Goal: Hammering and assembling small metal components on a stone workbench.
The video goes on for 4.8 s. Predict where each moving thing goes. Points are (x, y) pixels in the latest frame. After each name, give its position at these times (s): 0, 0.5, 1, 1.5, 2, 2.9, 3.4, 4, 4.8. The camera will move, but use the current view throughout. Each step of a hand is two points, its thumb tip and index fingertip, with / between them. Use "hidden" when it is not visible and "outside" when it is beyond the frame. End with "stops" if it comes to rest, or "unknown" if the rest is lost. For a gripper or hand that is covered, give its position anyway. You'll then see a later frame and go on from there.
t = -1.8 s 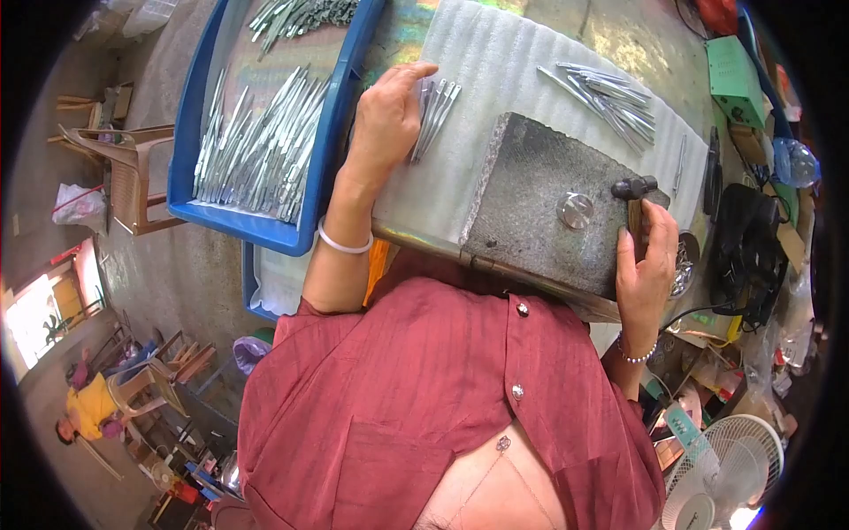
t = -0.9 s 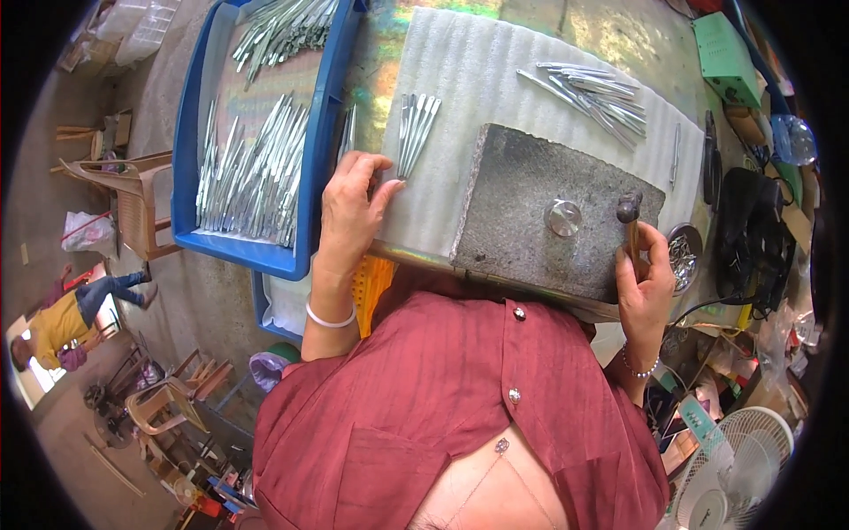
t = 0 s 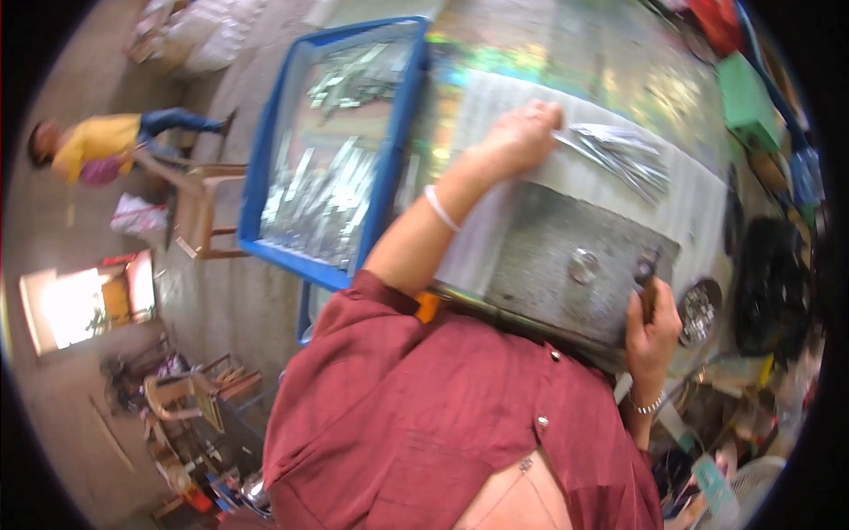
ball-peen hammer with wooden handle: (646, 288) (647, 285) (683, 298) (710, 308) (713, 307) (722, 309) (715, 310) (604, 284) (598, 281)
slim tapered metal compass leg: (568, 142) (583, 158) (555, 143) (527, 250) (523, 254) (522, 255) (523, 242) (534, 257) (521, 257)
left hand: (552, 136)/(554, 127) (564, 152)/(560, 144) (513, 149)/(510, 142) (498, 246)/(512, 242) (524, 257)/(541, 249) (534, 272)/(547, 262) (535, 280)/(537, 273) (532, 265)/(550, 267) (544, 284)/(549, 277)
right hand: (639, 298)/(648, 281) (643, 297)/(650, 281) (666, 313)/(675, 298) (699, 314)/(710, 312) (702, 318)/(703, 320) (710, 314)/(710, 318) (697, 317)/(697, 308) (567, 316)/(570, 299) (568, 307)/(571, 294)

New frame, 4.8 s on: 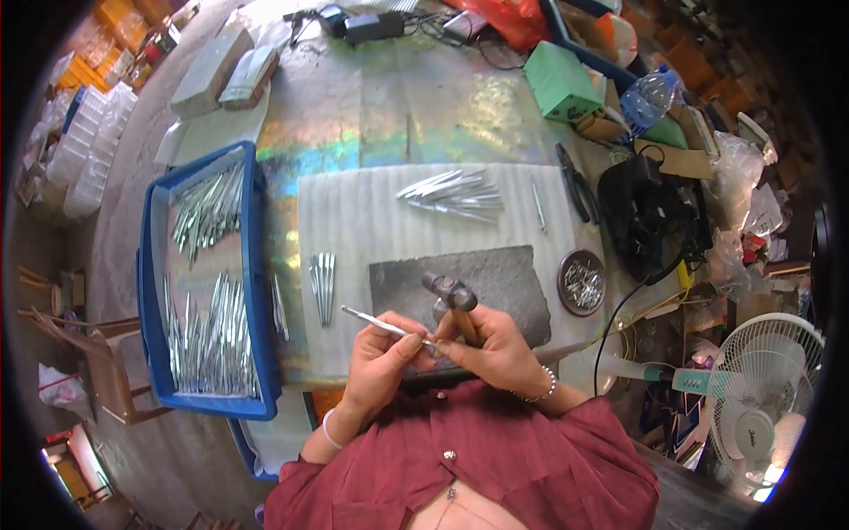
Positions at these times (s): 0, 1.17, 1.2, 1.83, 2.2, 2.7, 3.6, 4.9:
ball-peen hammer with wooden handle: (460, 315) (448, 306) (448, 306) (496, 304) (497, 304) (497, 303) (435, 349) (472, 343)
slim tapered metal compass leg: (387, 327) (367, 321) (370, 320) (401, 306) (404, 308) (404, 304) hidden (458, 324)
left hand: (416, 340)/(419, 332) (389, 330)/(392, 325) (392, 328)/(395, 324) (433, 312)/(435, 311) (435, 313)/(435, 311) (433, 311)/(433, 311) (453, 332)/(455, 322) (449, 324)/(450, 318)
right hand: (444, 348)/(442, 337) (451, 328)/(453, 290) (450, 329)/(451, 291) (479, 327)/(483, 312) (479, 328)/(482, 315) (479, 329)/(483, 314) (463, 353)/(461, 333) (527, 370)/(512, 326)

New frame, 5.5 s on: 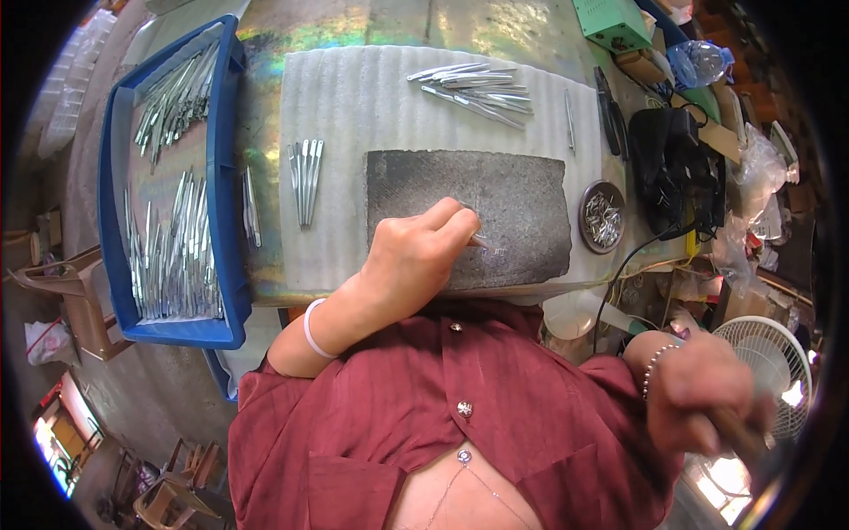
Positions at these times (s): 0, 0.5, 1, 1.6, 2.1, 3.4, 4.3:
ball-peen hammer with wooden handle: (743, 444) (553, 221) (513, 208) (508, 203) stops
slim tapered metal compass leg: (478, 241) (382, 173) (397, 174) (387, 221) (440, 210) (451, 267) (454, 296)
slim metal compass leg with pin: (569, 119) (569, 119) (569, 119) (560, 168) (542, 238) (467, 241) (466, 284)
left hand: (465, 239)/(465, 232) (412, 187)/(425, 199) (432, 196)/(435, 176) (414, 239)/(413, 209) (439, 239)/(446, 207) (455, 276)/(451, 273) (461, 264)/(461, 269)
right hand: (671, 449)/(689, 401) (565, 253)/(568, 208) (532, 244)/(531, 202) (569, 110)/(574, 93) (548, 222)/(536, 204) (460, 254)/(473, 249) (471, 221)/(475, 234)

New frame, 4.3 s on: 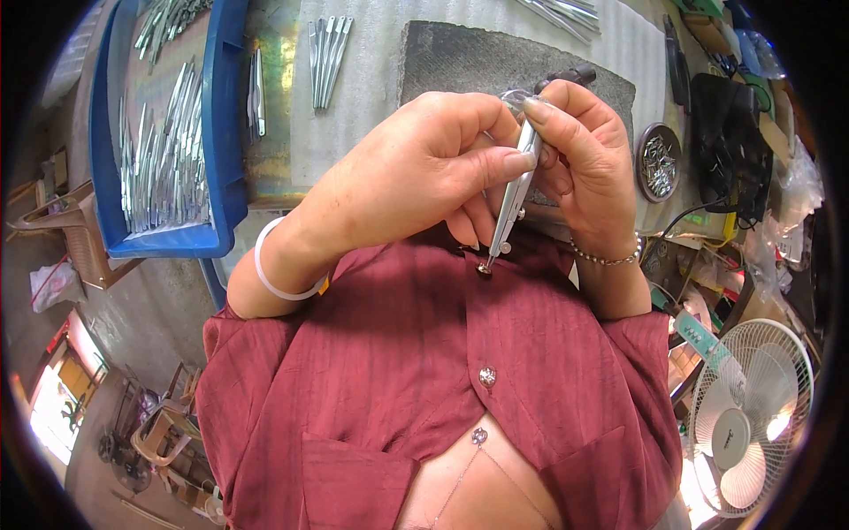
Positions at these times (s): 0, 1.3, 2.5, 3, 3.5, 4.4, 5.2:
slim tapered metal compass leg: (508, 199) (552, 186) (459, 93) (516, 156) (490, 190) (444, 157) (497, 148)
slim metal compass leg with pin: (523, 188) (544, 185) (623, 65) (648, 70) stops
left hand: (525, 157)/(521, 167) (578, 145)/(555, 160) (441, 81)/(440, 63) (477, 163)/(469, 159) (494, 195)/(490, 188) (441, 146)/(448, 145) (499, 143)/(499, 142)
right hand: (542, 106)/(543, 125) (588, 108)/(583, 128) (626, 56)/(628, 32) (545, 162)/(540, 142) (503, 149)/(495, 150) unknown

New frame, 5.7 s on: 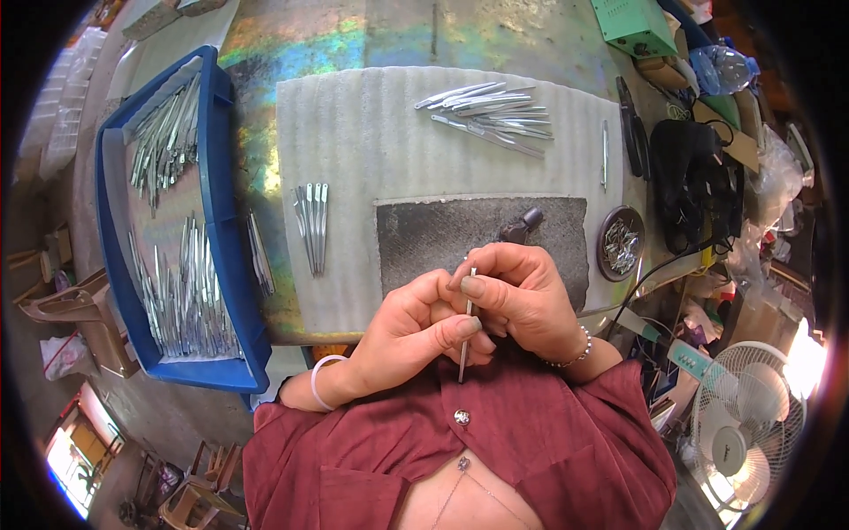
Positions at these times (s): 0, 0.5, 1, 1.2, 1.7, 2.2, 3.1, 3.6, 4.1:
slim tapered metal compass leg: (467, 325) (459, 338) (458, 342) (458, 343) (452, 349) (439, 358) (425, 361) (373, 323) (299, 210)
left hand: (468, 319)/(467, 309) (475, 346)/(449, 329) (476, 352)/(444, 334) (469, 346)/(457, 333) (457, 349)/(452, 339) (453, 364)/(436, 353) (432, 359)/(431, 343) (352, 336)/(370, 302) (315, 231)/(303, 218)
right hand: (468, 279)/(457, 285) (471, 291)/(456, 289) (469, 297)/(457, 298) (467, 304)/(458, 303) (457, 313)/(446, 313) (442, 328)/(430, 328) (426, 321)/(419, 324) (436, 318)/(423, 309) (499, 326)/(495, 307)

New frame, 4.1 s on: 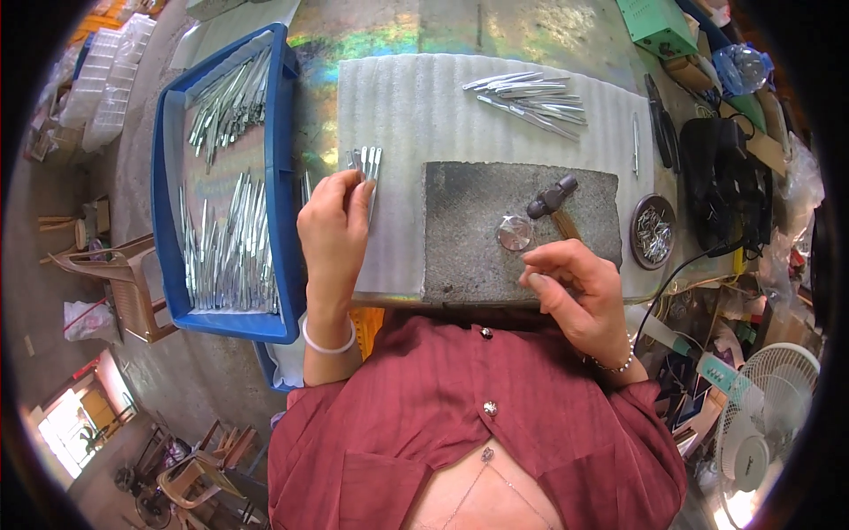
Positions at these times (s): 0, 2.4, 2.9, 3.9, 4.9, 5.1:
ball-peen hammer with wooden handle: (564, 224) (584, 224) (576, 247) (664, 228) (637, 233) (590, 248)
slim tapered metal compass leg: hidden (512, 264) (502, 320) (450, 244) (456, 237) (457, 235)
left hand: (367, 187)/(357, 174) (457, 282)/(453, 279) (520, 334)/(533, 306) (479, 250)/(479, 238) (485, 265)/(484, 236) (481, 264)/(488, 240)
right hand: (535, 281)/(532, 262) (565, 238)/(558, 224) (567, 266)/(555, 265) (658, 235)/(663, 241) (619, 243)/(617, 233) (569, 270)/(562, 251)

